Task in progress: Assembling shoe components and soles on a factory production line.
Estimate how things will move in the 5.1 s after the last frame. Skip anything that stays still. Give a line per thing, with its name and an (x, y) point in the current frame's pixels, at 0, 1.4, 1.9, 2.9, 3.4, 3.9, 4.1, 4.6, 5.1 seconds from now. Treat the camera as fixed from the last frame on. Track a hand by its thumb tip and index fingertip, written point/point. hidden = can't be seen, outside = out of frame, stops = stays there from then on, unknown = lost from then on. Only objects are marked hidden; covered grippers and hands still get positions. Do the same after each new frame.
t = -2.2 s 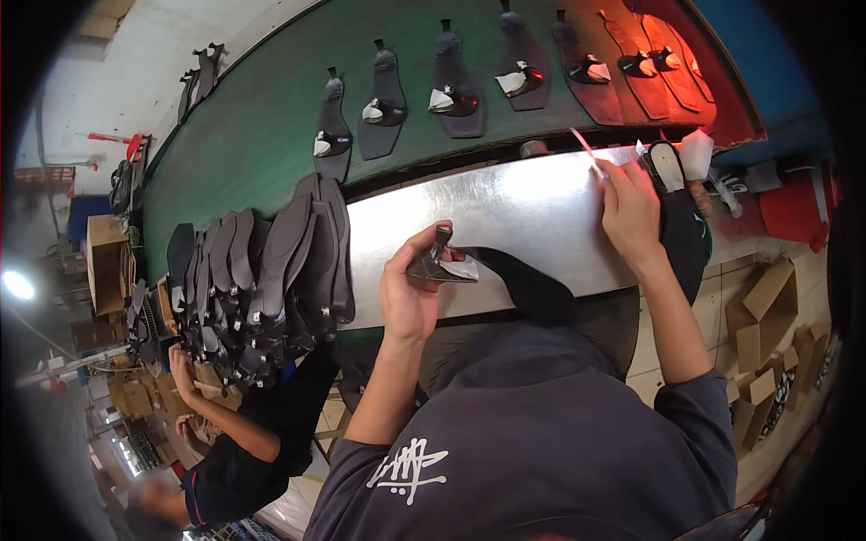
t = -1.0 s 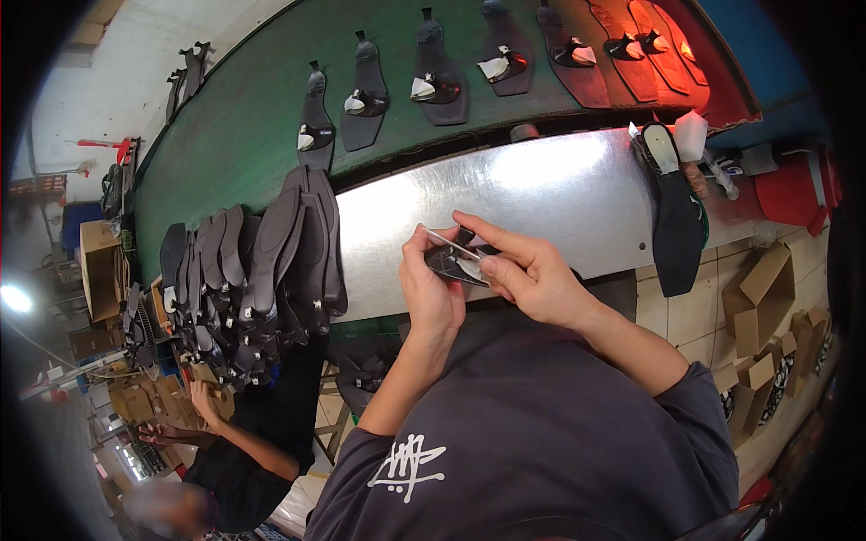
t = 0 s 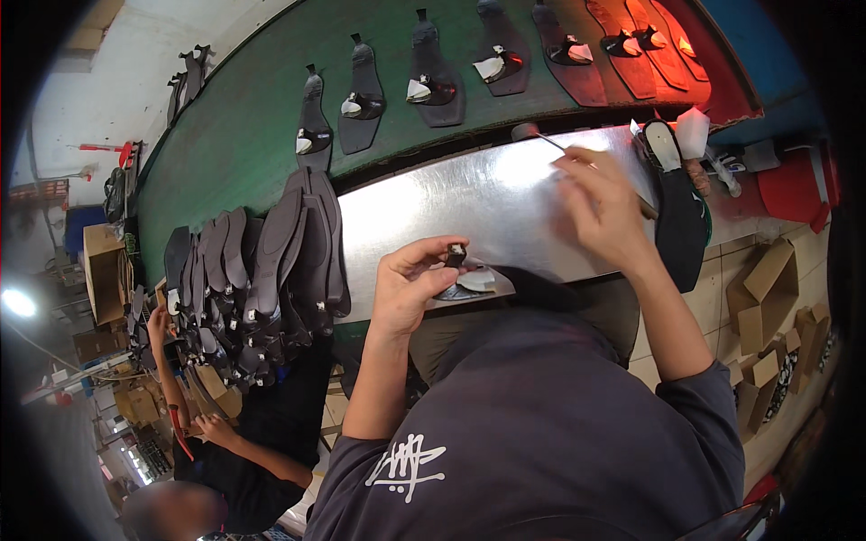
black sole with heel: (507, 281) (521, 286) (526, 283) (523, 282) (527, 280) (528, 285) (532, 289) (528, 287) (447, 209)
left hand: (452, 275)/(460, 245) (445, 306)/(448, 283) (457, 280)/(470, 250) (469, 275)/(470, 245) (448, 265)/(467, 234) (460, 271)/(484, 261) (472, 280)/(491, 273) (477, 290)/(482, 284) (414, 256)/(430, 233)
right hand: (562, 191)/(556, 169) (501, 308)/(489, 270) (510, 289)/(502, 267) (504, 304)/(503, 284) (507, 288)/(504, 260) (504, 290)/(517, 283) (506, 291)/(520, 283) (502, 297)/(502, 289) (596, 178)/(588, 158)

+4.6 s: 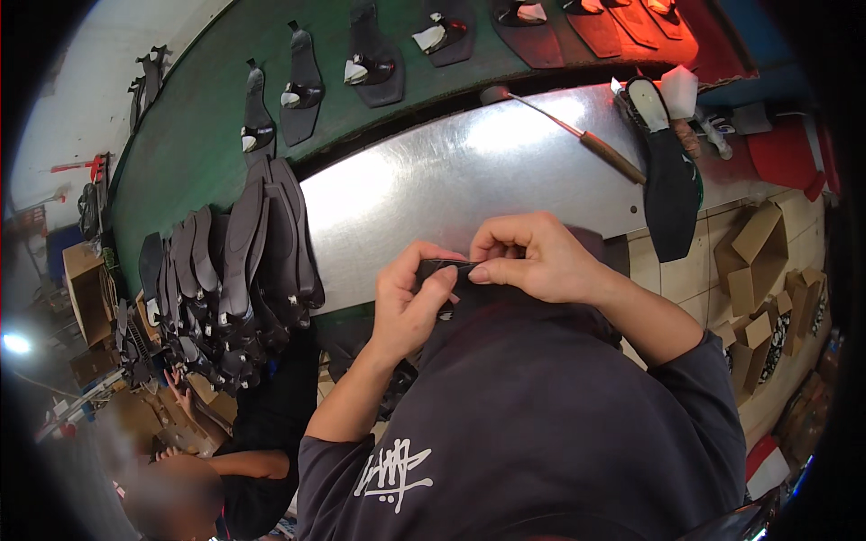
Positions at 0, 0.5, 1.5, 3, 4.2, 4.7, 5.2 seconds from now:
wooden-handled metal awl: (586, 138) (568, 141) (483, 229) (485, 222) (463, 273) (459, 269) (458, 254)
black sole with heel: (507, 264) (419, 184) (443, 185) (458, 179) (490, 190) (489, 193) (379, 169)
left hand: (452, 271)/(458, 264) (384, 240)/(399, 213) (400, 225)/(415, 228) (409, 220)/(437, 218) (345, 225)/(416, 239) (320, 244)/(402, 240) (360, 206)/(409, 214)
right hand: (480, 277)/(480, 268) (574, 141)/(564, 120) (461, 237)/(453, 235) (451, 236)/(463, 243) (467, 275)/(449, 253) (469, 271)/(458, 265) (467, 256)/(467, 259)

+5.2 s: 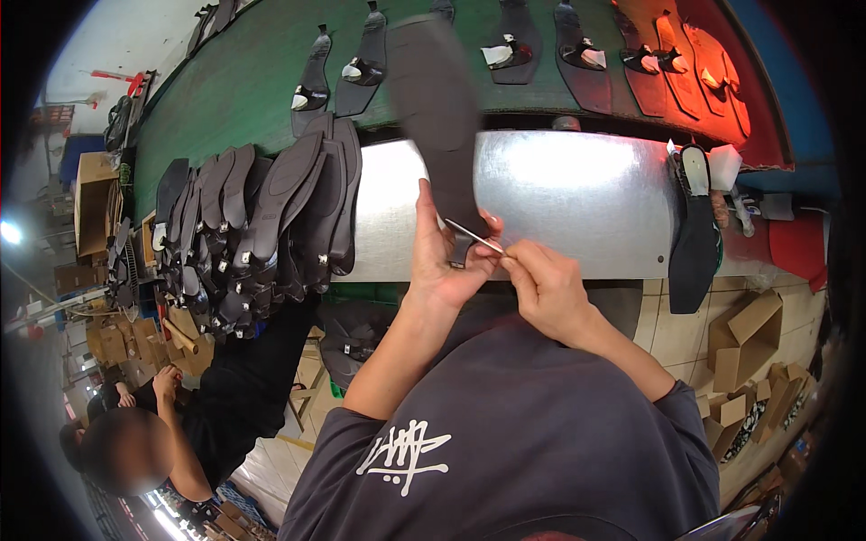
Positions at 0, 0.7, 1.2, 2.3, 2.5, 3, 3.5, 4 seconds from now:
wooden-handled metal awl: (506, 254) (496, 254) (536, 239) (538, 244) (531, 254) (584, 221) (643, 178) (660, 171)
black sole with heel: (447, 156) (457, 173) (505, 178) (421, 205) (418, 202) (307, 170) (288, 202) (288, 202)
left hand: (421, 184)/(467, 205) (425, 191)/(481, 212) (470, 212)/(510, 217) (507, 252)/(488, 193) (501, 247)/(483, 189) (323, 242)/(328, 195) (225, 188)/(213, 182) (313, 95)/(286, 89)
right hand: (514, 259)/(513, 261) (481, 276)/(478, 228) (518, 236)/(514, 214) (535, 251)/(513, 221) (532, 250)/(508, 224) (589, 196)/(562, 157) (643, 178)/(640, 149) (649, 189)/(651, 153)

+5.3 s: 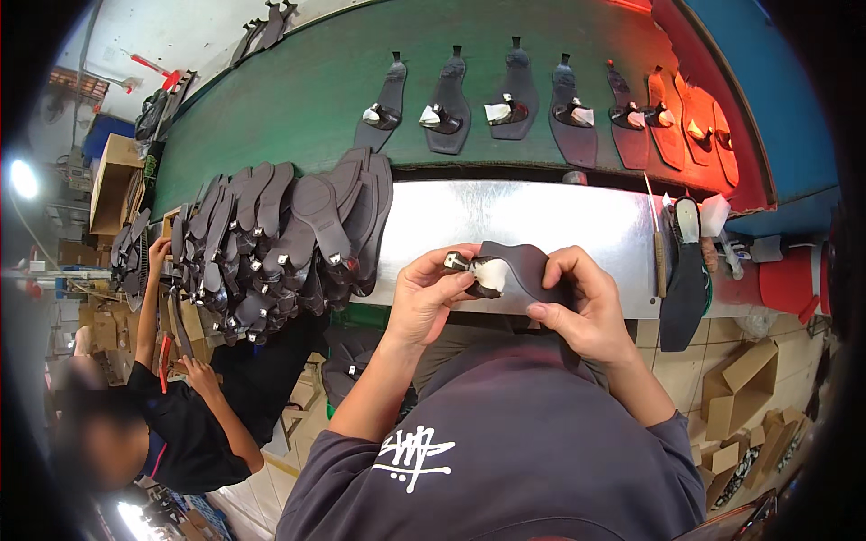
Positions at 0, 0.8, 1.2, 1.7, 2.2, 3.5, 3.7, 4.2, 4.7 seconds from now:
black sole with heel: (514, 275) (519, 288) (522, 290) (533, 300) (537, 301) (535, 308) stops
left hand: (464, 277)/(466, 248) (475, 289)/(480, 259) (478, 297)/(479, 263) (478, 308)/(481, 274) (474, 309)/(485, 276) (484, 296)/(496, 267) (483, 298)/(496, 267) (476, 274)/(489, 248) (493, 295)/(507, 285)
right hand: (531, 309)/(544, 271) (537, 311)/(527, 274) (539, 311)/(528, 273) (538, 312)/(523, 277) (536, 314)/(525, 282) (520, 322)/(515, 308) (515, 329)/(516, 310) (521, 318)/(522, 301) (522, 310)/(535, 302)

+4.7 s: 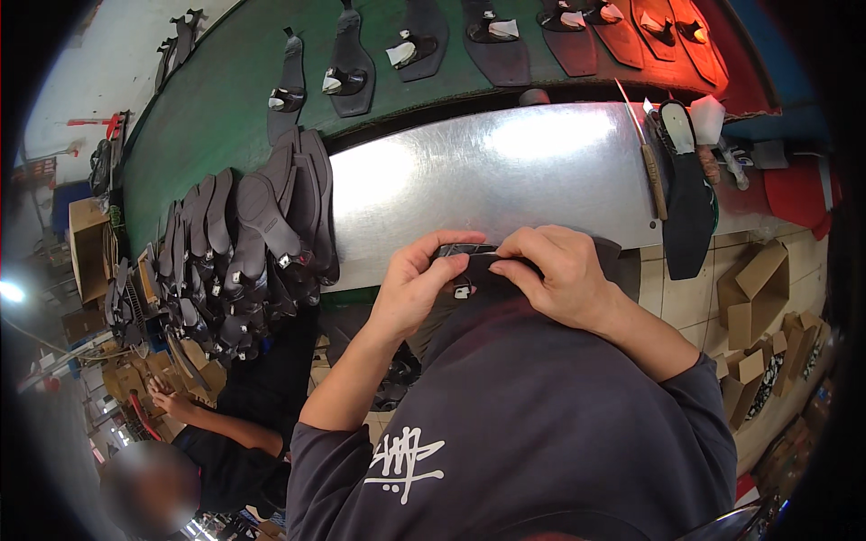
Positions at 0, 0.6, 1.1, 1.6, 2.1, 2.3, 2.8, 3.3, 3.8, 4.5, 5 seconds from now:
wooden-handled metal awl: (647, 150) (647, 150) (647, 150) (585, 196) (498, 256) (502, 238) (525, 267) (491, 353) (476, 291) (570, 170) (617, 134)
black sole with heel: (517, 262) (517, 272) (479, 250) (469, 167) (497, 168) (491, 170) (525, 203) (532, 206) (444, 131) (271, 213) (271, 213)
left hand: (464, 256)/(479, 239) (470, 258)/(476, 259) (424, 249)/(431, 242) (414, 210)/(429, 200) (435, 203)/(452, 213) (429, 204)/(446, 216) (354, 248)/(449, 247) (356, 255)/(447, 257) (415, 210)/(431, 234) (248, 301)/(227, 279) (278, 101)/(244, 116)
right hand: (501, 267)/(513, 256) (500, 266)/(500, 256) (522, 221)/(527, 207) (561, 203)/(544, 180) (503, 252)/(483, 215) (505, 240)/(481, 218) (526, 256)/(524, 281) (500, 340)/(502, 340) (478, 283)/(489, 286) (583, 175)/(575, 168) (626, 145)/(620, 118)

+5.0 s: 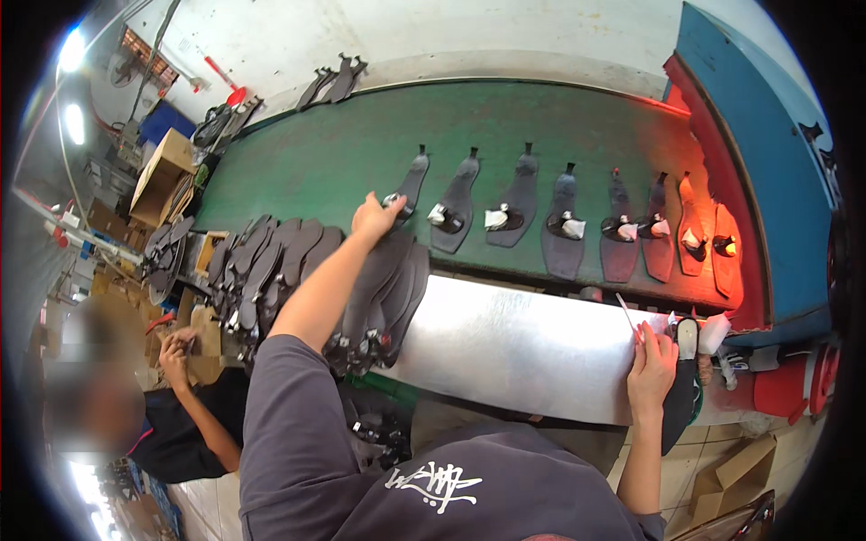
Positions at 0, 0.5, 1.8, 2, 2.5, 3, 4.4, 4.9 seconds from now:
black sole with heel: (406, 192) (463, 167) (547, 388) (541, 393) (538, 393) (537, 395) (551, 405) (552, 406)
left hand: (405, 201)/(370, 192) (435, 175)/(426, 167) (501, 381)/(510, 356) (501, 385)/(512, 356) (502, 386)/(513, 359) (501, 393)/(511, 363) (497, 391)/(519, 368) (500, 387)/(523, 365)
right hand: (644, 347)/(647, 325) (591, 347)/(599, 331) (549, 413)/(561, 382) (549, 418)/(555, 384) (548, 416)/(553, 384) (549, 417)/(553, 384) (539, 405)/(542, 380) (536, 407)/(533, 401)

